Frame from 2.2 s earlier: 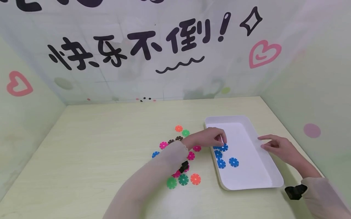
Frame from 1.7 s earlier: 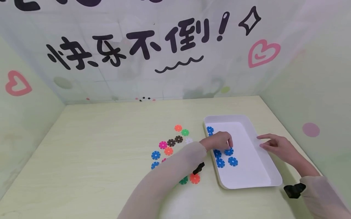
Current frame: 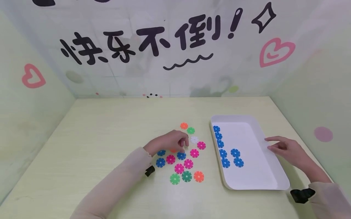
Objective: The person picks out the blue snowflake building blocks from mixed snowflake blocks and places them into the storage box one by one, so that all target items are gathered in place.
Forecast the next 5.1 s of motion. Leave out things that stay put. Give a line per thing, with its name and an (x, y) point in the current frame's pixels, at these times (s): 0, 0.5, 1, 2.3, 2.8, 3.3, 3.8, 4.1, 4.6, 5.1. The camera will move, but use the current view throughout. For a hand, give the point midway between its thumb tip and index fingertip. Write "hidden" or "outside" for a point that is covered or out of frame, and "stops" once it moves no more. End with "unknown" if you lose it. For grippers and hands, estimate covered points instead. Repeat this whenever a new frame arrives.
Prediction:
blue snowflake block: (182, 156) (182, 155) (182, 156) (227, 151) (235, 142) (232, 143) stops
left hand: (187, 151) (183, 157) (183, 157) (228, 148) (237, 141) (234, 141) (234, 142) (234, 141) (227, 136) (193, 140)

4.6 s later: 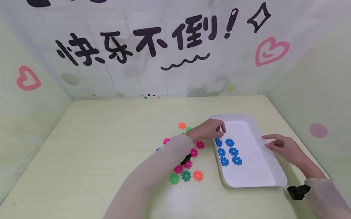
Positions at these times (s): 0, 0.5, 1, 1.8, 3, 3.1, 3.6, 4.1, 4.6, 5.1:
blue snowflake block: (159, 150) (159, 150) (159, 152) (159, 150) (184, 140) (192, 138) (225, 134) (232, 132) (228, 134) (227, 135)
left hand: (226, 135) (192, 139) (165, 150) (158, 152) (185, 138) (193, 137) (228, 132) (234, 129) (230, 131) (230, 131)

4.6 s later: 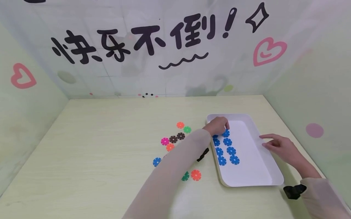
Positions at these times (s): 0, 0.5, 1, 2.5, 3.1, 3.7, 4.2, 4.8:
blue snowflake block: (157, 162) (157, 162) hidden (157, 162) (156, 161) (164, 148) (199, 128) (226, 118)
left hand: (228, 130) (228, 131) (216, 128) (158, 163) (156, 162) (165, 146) (199, 125) (226, 115)

